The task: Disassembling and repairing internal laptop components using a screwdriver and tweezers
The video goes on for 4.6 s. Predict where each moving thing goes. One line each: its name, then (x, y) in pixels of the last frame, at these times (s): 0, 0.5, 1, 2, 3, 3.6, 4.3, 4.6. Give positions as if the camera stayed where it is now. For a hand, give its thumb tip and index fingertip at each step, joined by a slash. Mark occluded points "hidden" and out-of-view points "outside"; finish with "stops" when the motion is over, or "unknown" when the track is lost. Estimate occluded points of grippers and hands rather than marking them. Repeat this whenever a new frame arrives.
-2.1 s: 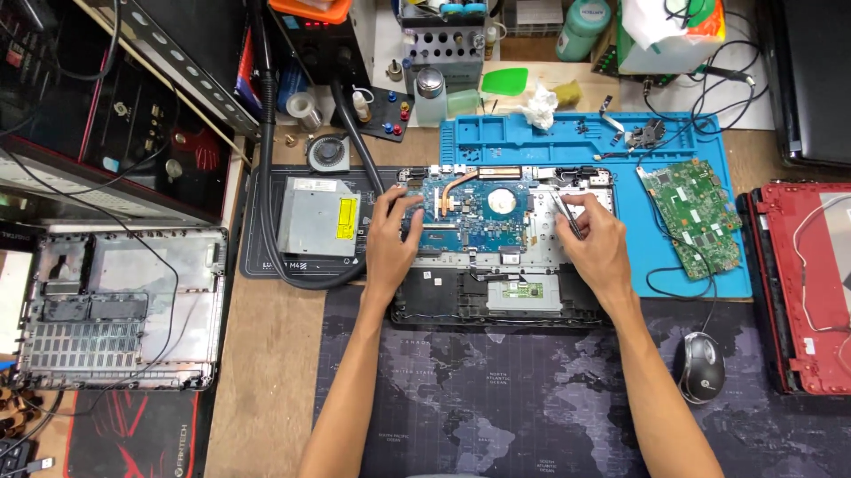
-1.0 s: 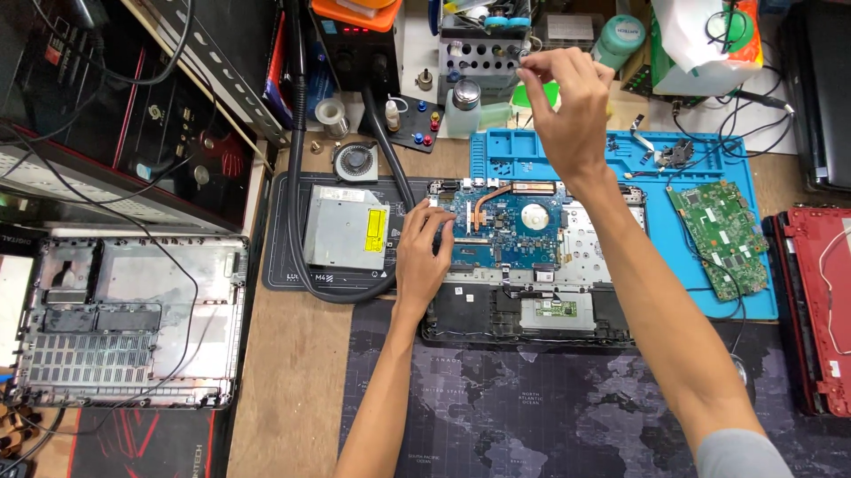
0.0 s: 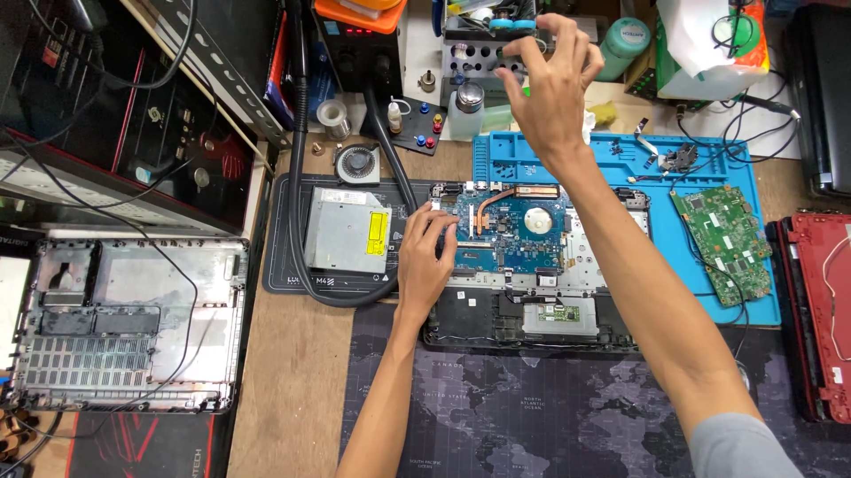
black tweezers: hidden hidden (562, 164) (527, 281) (619, 260) (602, 280) stops
left hand: (452, 229)/(458, 221) (453, 228)/(459, 221) (454, 225)/(461, 221) (453, 228)/(461, 224) (454, 227)/(462, 223) (456, 228)/(463, 224) (534, 290)/(532, 269) (536, 291)/(536, 273)
right hand: (499, 69)/(510, 53) (466, 56)/(471, 65) (563, 175)/(551, 193) (530, 293)/(526, 286) (621, 263)/(626, 255) (587, 276)/(591, 272) (586, 280)/(586, 281) (586, 281)/(586, 281)

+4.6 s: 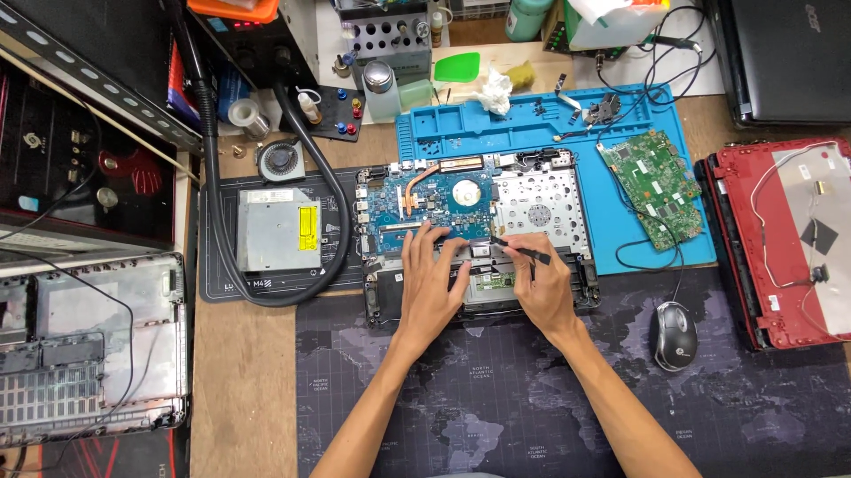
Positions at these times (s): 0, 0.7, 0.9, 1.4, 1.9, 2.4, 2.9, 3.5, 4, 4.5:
black tweezers: (524, 250) (526, 248) (526, 245) (521, 239) (413, 246) stops
left hand: (468, 264)/(466, 246) (464, 263)/(467, 246) (429, 259)/(433, 242) (354, 261)/(359, 250) (371, 274)/(366, 262) stops
right hand: (509, 246)/(509, 246) (511, 243)/(512, 245) (512, 243)/(514, 243) (509, 237)/(506, 235) (402, 251)/(408, 246) (403, 249)/(409, 246) (405, 248)/(411, 245) stops

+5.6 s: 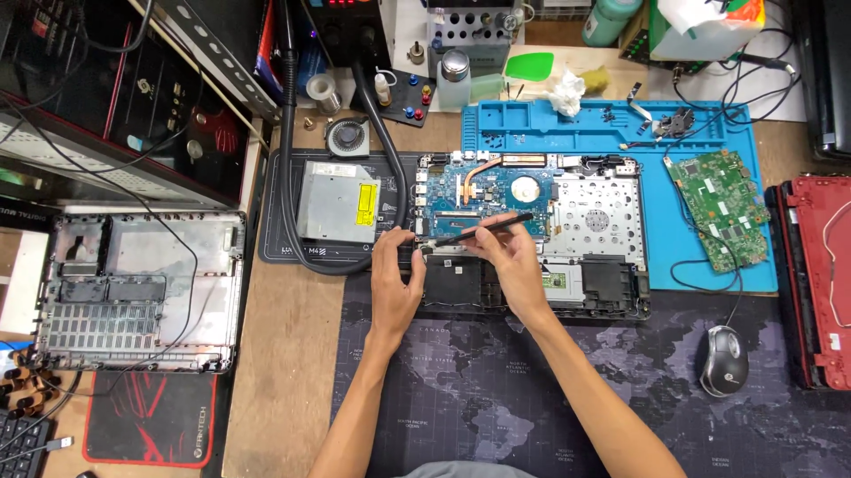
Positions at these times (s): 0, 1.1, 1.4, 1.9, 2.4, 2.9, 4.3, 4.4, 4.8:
black tweezers: (484, 228) (489, 39) (461, 1) hidden hidden hidden hidden hidden hidden
dark blue precision screwdriver: hidden hidden hidden hidden (445, 43) (496, 31) (616, 217) (617, 215) (614, 193)
left hand: (416, 252)/(414, 239) (428, 179)/(427, 169) (425, 177)/(425, 166) (425, 177)/(423, 166) (424, 176)/(422, 164) (425, 175)/(423, 163) (522, 260)/(525, 230) stops
right hand: (480, 231)/(482, 225) (491, 36)/(487, 36) (469, 10)/(470, 12) (447, 14)/(446, 18) (436, 54)/(439, 34) (489, 38)/(492, 22) (612, 221)/(660, 199) (610, 221)/(654, 199) (608, 199)/(656, 180)

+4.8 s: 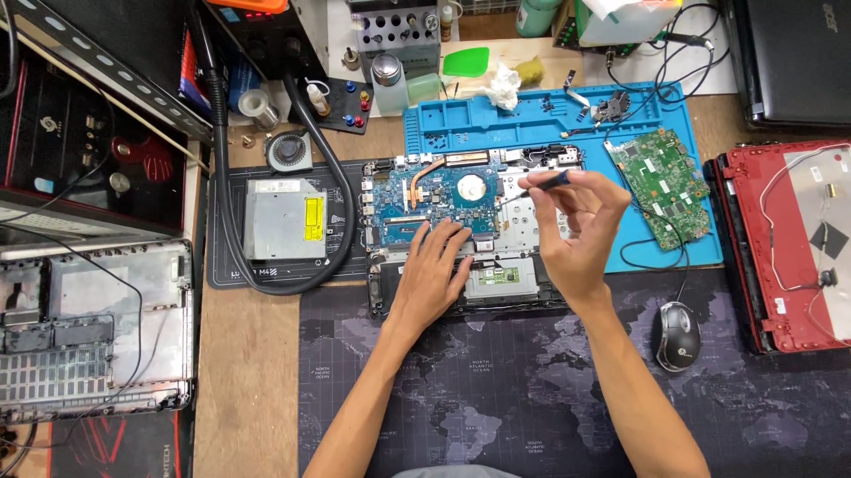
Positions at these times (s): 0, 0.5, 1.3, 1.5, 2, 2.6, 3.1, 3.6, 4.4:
dark blue precision screwdriver: (540, 186) (530, 197) (532, 211) (530, 211) (537, 209) (528, 214) (436, 189) (391, 174) (398, 170)
left hand: (472, 258)/(471, 232) (472, 257)/(473, 234) (473, 257)/(472, 234) (472, 257)/(473, 233) (473, 256)/(472, 233) (453, 250)/(454, 230) (430, 237)/(443, 232) (396, 238)/(396, 225) (379, 233)/(378, 211)
right hand: (536, 192)/(575, 170) (527, 201)/(557, 178) (518, 213)/(554, 195) (517, 209)/(549, 199) (525, 201)/(559, 197) (522, 209)/(555, 202) (434, 179)/(454, 148) (391, 178)/(400, 135) (404, 172)/(407, 145)

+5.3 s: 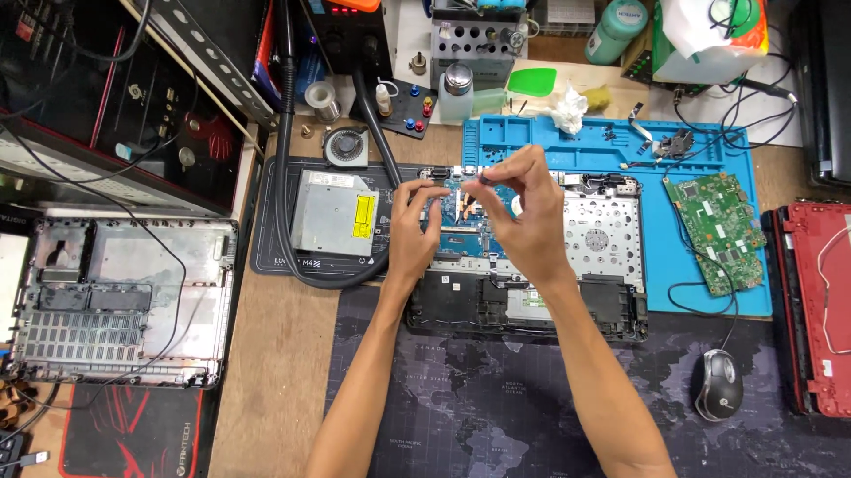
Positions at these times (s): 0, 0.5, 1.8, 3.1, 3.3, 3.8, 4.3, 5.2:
dark blue precision screwdriver: (476, 186) (481, 189) (483, 184) (521, 166) (519, 169) (514, 168) (519, 169) (524, 171)
left hand: (436, 201)/(449, 194) (450, 211)/(457, 206) (455, 225)/(457, 219) (463, 217)/(450, 218) (464, 217)/(450, 218) (463, 218)/(450, 218) (461, 217)/(453, 217) (459, 212)/(459, 213)
right hand: (473, 187)/(494, 177) (474, 192)/(496, 178) (477, 194)/(491, 172) (519, 165)/(542, 151) (512, 167)/(537, 160) (514, 169)/(524, 160) (516, 170)/(534, 158) (525, 170)/(541, 154)

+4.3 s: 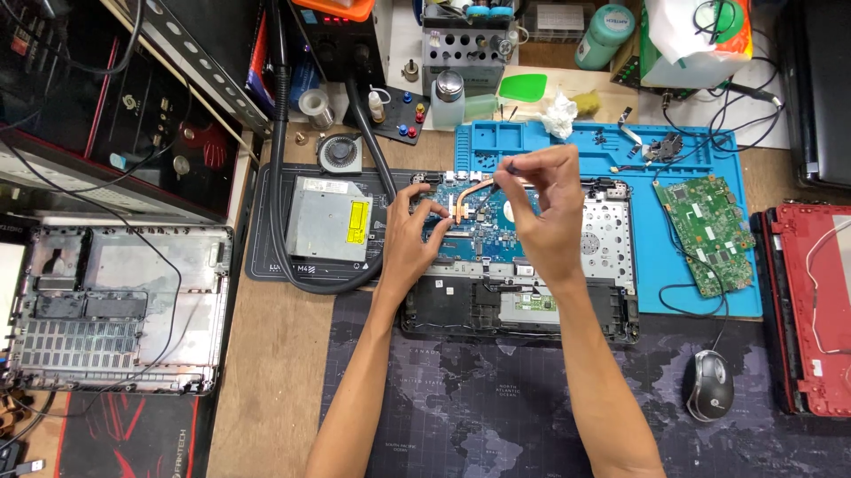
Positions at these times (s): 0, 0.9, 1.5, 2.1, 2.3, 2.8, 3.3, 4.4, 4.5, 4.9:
dark blue precision screwdriver: (504, 174) (509, 176) (553, 170) (569, 194) (579, 191) (654, 180) (665, 178) (535, 181) (509, 176) (481, 164)
left hand: (451, 220)/(443, 221) (449, 216)/(449, 217) (447, 215)/(447, 214) (480, 215)/(482, 210) (490, 209)/(493, 206) (484, 139)/(480, 139) (476, 137)/(478, 136) (424, 200)/(419, 175) (427, 204)/(424, 178) (427, 206)/(426, 180)
right hand: (502, 175)/(518, 163) (511, 175)/(525, 158) (559, 165)/(587, 148) (602, 185)/(626, 184) (609, 183)/(631, 181) (678, 177)/(705, 182) (692, 174)/(717, 178) (536, 184)/(566, 173) (515, 172)/(542, 160) (487, 160)/(504, 140)

